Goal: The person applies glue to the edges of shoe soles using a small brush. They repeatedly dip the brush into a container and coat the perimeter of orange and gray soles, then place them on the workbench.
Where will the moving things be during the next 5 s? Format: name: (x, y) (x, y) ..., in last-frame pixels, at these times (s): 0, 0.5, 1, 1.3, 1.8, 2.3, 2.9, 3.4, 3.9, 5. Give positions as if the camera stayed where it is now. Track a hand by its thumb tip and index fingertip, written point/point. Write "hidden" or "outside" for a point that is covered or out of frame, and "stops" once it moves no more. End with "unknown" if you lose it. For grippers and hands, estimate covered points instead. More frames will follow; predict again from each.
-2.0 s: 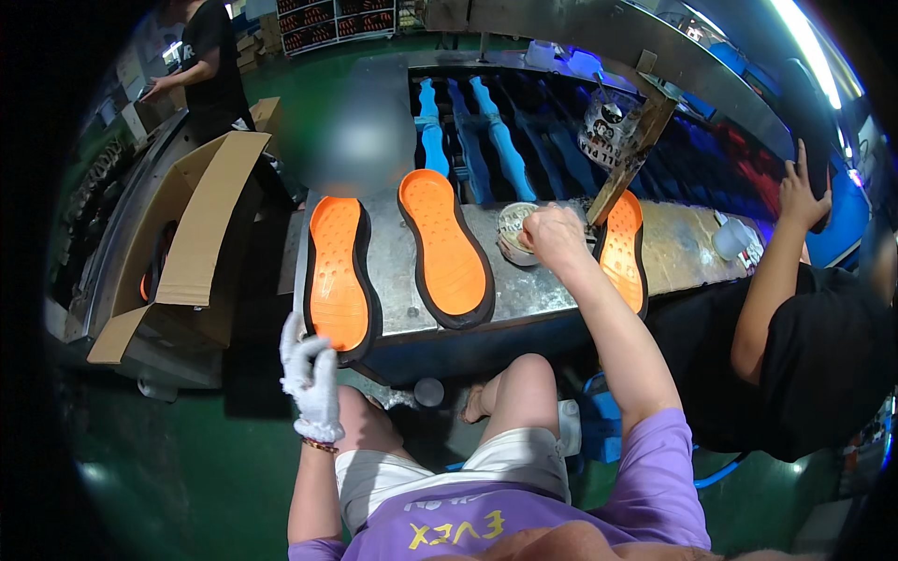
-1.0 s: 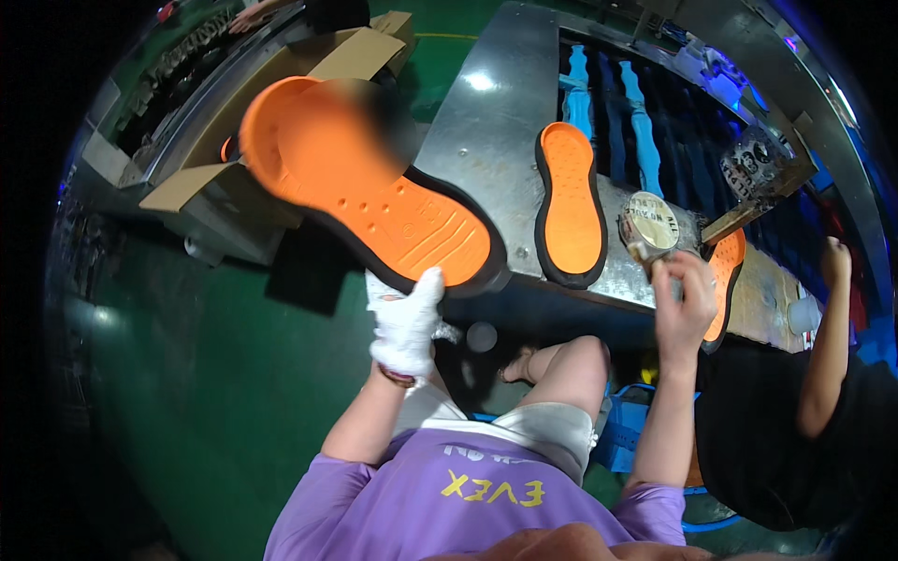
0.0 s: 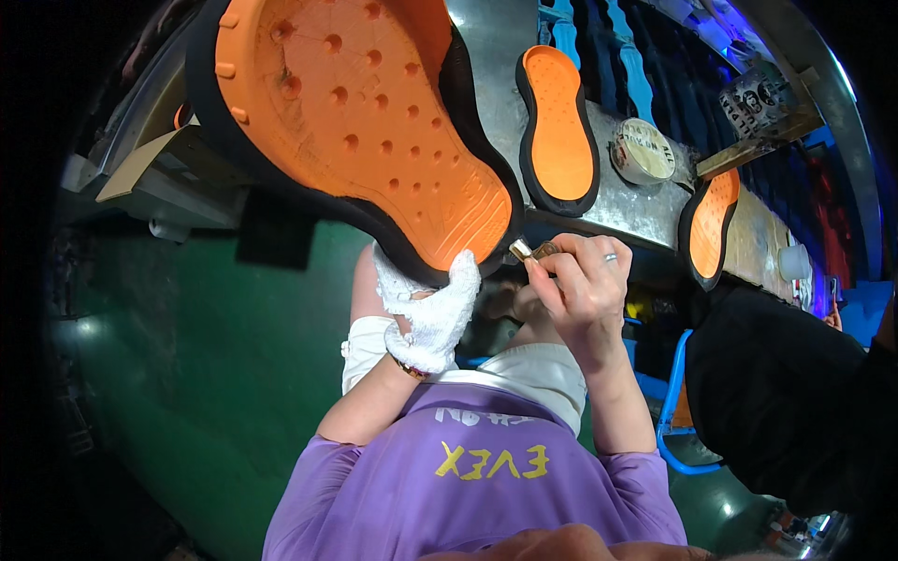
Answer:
small glue brush: (536, 252) (543, 247) (543, 247) (535, 256) (529, 287) (546, 271) (555, 263) (554, 267) (549, 291) (559, 297)
left hand: (468, 252)/(436, 226) (468, 257)/(452, 240) (468, 254)/(455, 239) (467, 259)/(452, 241) (467, 256)/(446, 234) (480, 265)/(497, 254) (476, 266)/(490, 250) (480, 268)/(496, 250) (495, 277)/(499, 249) (502, 290)/(506, 269)
right hand: (534, 269)/(548, 267) (543, 262)/(555, 262) (544, 262)/(556, 265) (532, 275)/(546, 272) (532, 306)/(544, 302) (545, 291)/(556, 287) (557, 280)/(569, 278) (551, 288)/(562, 284) (546, 313)/(563, 310) (551, 320)/(565, 316)

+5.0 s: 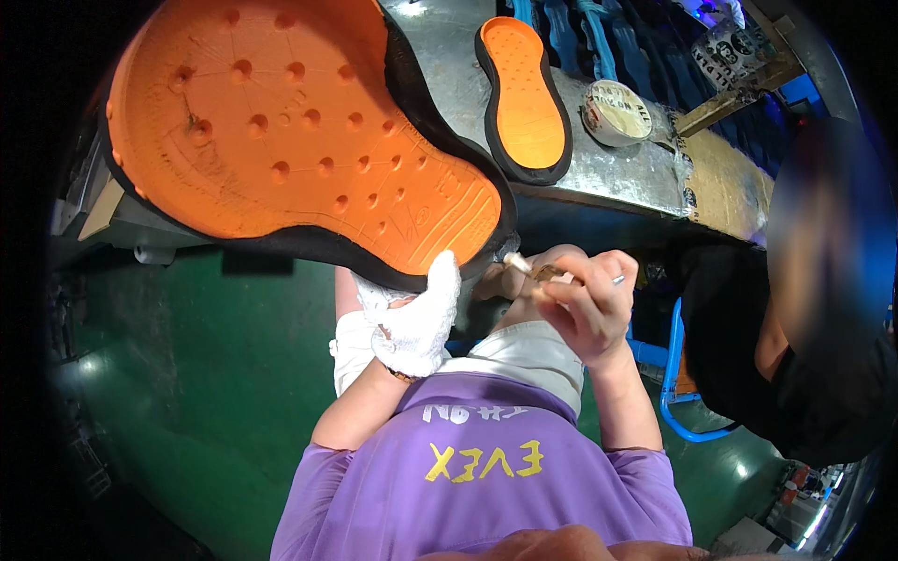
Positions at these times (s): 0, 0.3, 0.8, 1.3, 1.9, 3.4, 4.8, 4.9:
orange sole with black rim: (320, 147) (315, 147) (304, 156) (317, 149) (323, 151) (331, 174) (637, 259) (645, 257)
orange sole with black rim: (523, 100) (523, 100) (523, 100) (523, 100) (523, 100) (517, 83) (718, 187) (720, 186)
small glue brush: (539, 271) (529, 277) (533, 274) (554, 254) (533, 272) (648, 117) stops
left hand: (476, 270)/(478, 247) (480, 276)/(479, 251) (487, 280)/(475, 253) (457, 278)/(435, 252) (440, 261)/(408, 226) (404, 230)/(391, 196) (615, 310)/(625, 283) (628, 300)/(634, 279)
right hand: (533, 296)/(548, 290) (528, 301)/(539, 295) (531, 298)/(544, 292) (548, 279)/(562, 275) (545, 288)/(553, 284) (461, 145)/(542, 104) (697, 225)/(744, 229) (706, 225)/(747, 229)

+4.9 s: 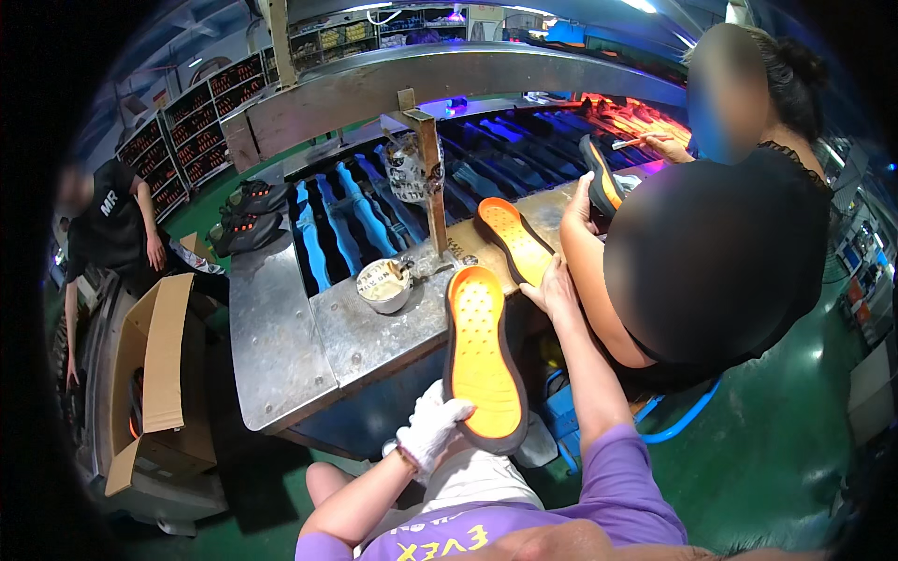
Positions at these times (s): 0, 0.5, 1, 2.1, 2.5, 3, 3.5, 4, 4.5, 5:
orange sole with black rim: (484, 358) (489, 261) hidden (487, 270) stops
left hand: (471, 402)/(473, 383) (495, 279)/(490, 288) (411, 469)/(409, 472) (411, 457)/(413, 459) (407, 457)/(409, 460) (405, 465)/(409, 466) (405, 462)/(407, 467) (403, 458)/(404, 468) (402, 456)/(404, 469) (409, 461)/(410, 476)
right hand: (528, 284)/(563, 250) (488, 446)/(490, 433) (435, 458)/(432, 457) outside (435, 469)/(428, 467) (429, 470)/(433, 470) (428, 468)/(428, 465) (429, 466)/(429, 463) (430, 468)/(430, 467) (438, 373)/(440, 368)

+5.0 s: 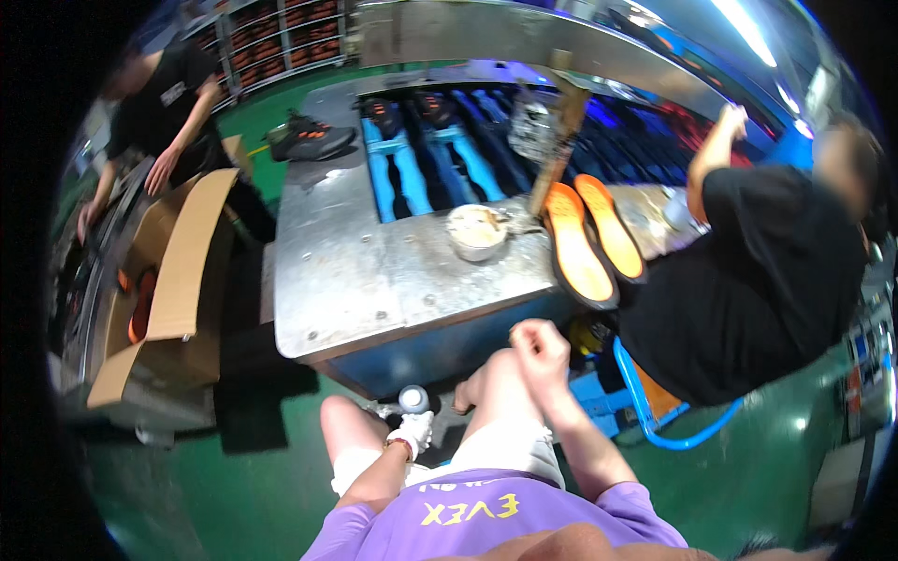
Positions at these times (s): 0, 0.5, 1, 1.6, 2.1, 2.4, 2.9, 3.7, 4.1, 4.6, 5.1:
orange sole with black rim: hidden hidden hidden hidden hidden hidden (292, 158) (347, 225) (361, 246) (306, 273) (306, 285)
small glue brush: (497, 220) (497, 220) (484, 227) (475, 235) (480, 227) (479, 223) (488, 231) (485, 219) (490, 230) (462, 337) (438, 355)
left hand: (434, 413)/(431, 427) (429, 411)/(431, 429) (431, 415)/(433, 433) (430, 416)/(432, 436) (430, 415)/(434, 432) (432, 412)/(435, 429) (438, 400)/(434, 410) (351, 287)/(346, 280) (343, 271)/(346, 272) (372, 336)/(338, 329) (396, 359)/(348, 341)
right hand: (514, 334)/(517, 329) (508, 209)/(522, 215) (487, 218)/(493, 217) (469, 239)/(478, 235) (485, 224)/(492, 221) (489, 226)/(494, 224) (494, 235)/(499, 230) (490, 231)/(495, 228) (496, 242)/(500, 238) (470, 341)/(480, 337) (445, 363)/(454, 360)

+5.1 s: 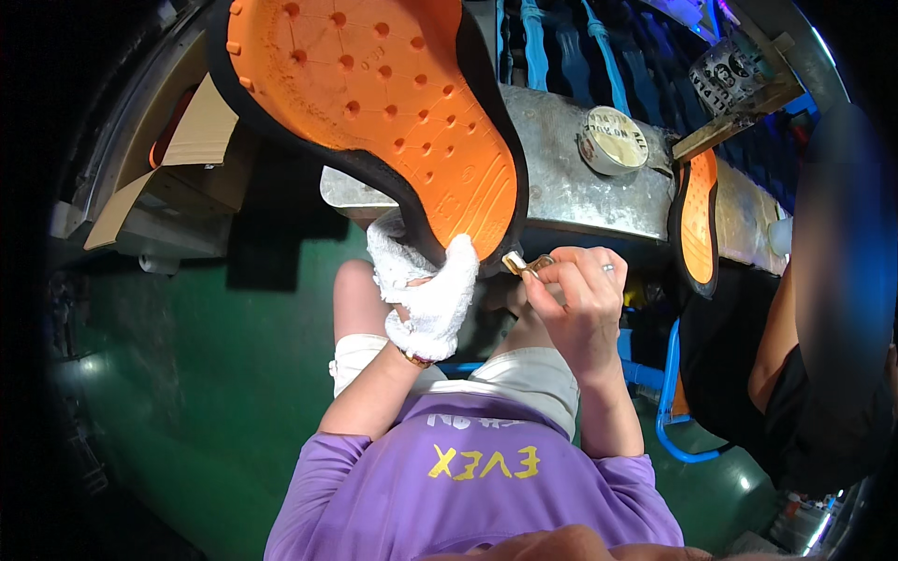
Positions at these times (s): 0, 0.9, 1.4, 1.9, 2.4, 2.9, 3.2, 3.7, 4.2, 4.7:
orange sole with black rim: (393, 115) (388, 127) (387, 126) (382, 129) (377, 134) (374, 140) (379, 140) (384, 140) (375, 141) (371, 145)
small glue brush: (528, 265) (541, 258) (542, 259) (526, 278) (538, 294) (552, 274) (554, 276) (535, 292) (547, 296) (554, 292)
left hand: (476, 251)/(423, 207) (461, 254)/(408, 223) (462, 245)/(410, 212) (476, 254)/(453, 231) (473, 248)/(452, 227) (452, 258)/(412, 230) (458, 258)/(406, 226) (460, 260)/(413, 230) (465, 267)/(426, 240) (467, 273)/(439, 249)
right hand: (532, 278)/(547, 281) (542, 271)/(556, 274) (546, 274)/(559, 277) (534, 297)/(544, 295) (540, 312)/(552, 309) (552, 292)/(566, 292) (556, 294)/(569, 296) (540, 313)/(548, 311) (550, 315)/(560, 312) (552, 315)/(564, 312)

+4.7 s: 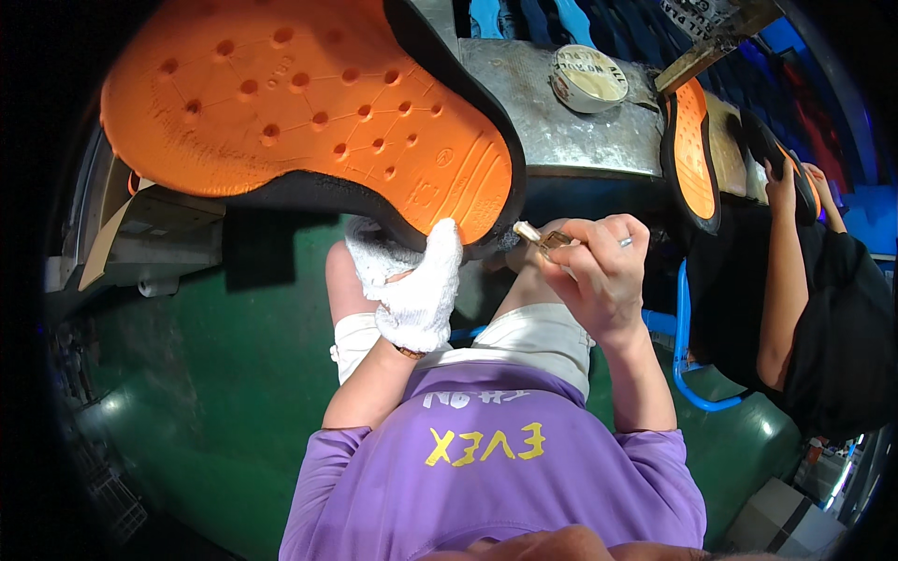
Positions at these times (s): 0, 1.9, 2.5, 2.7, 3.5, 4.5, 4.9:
orange sole with black rim: (330, 119) (316, 123) (566, 147) (666, 212) (732, 153) stops
orange sole with black rim: hidden outside outside outside (346, 15) (402, 119) (403, 102)
small glue brush: (543, 238) (537, 259) hidden hidden (508, 269) (588, 89) (591, 86)
left hand: (449, 231)/(418, 212) (448, 230)/(403, 206) (548, 245)/(527, 204) (649, 249)/(642, 225) (344, 90)/(334, 81) (343, 200)/(374, 179) (349, 180)/(383, 159)
right hand: (545, 264)/(556, 258) (544, 281)/(553, 280) (530, 281)/(537, 264) (529, 277)/(539, 258) (519, 264)/(526, 269) (586, 88)/(598, 88) (597, 83)/(608, 86)

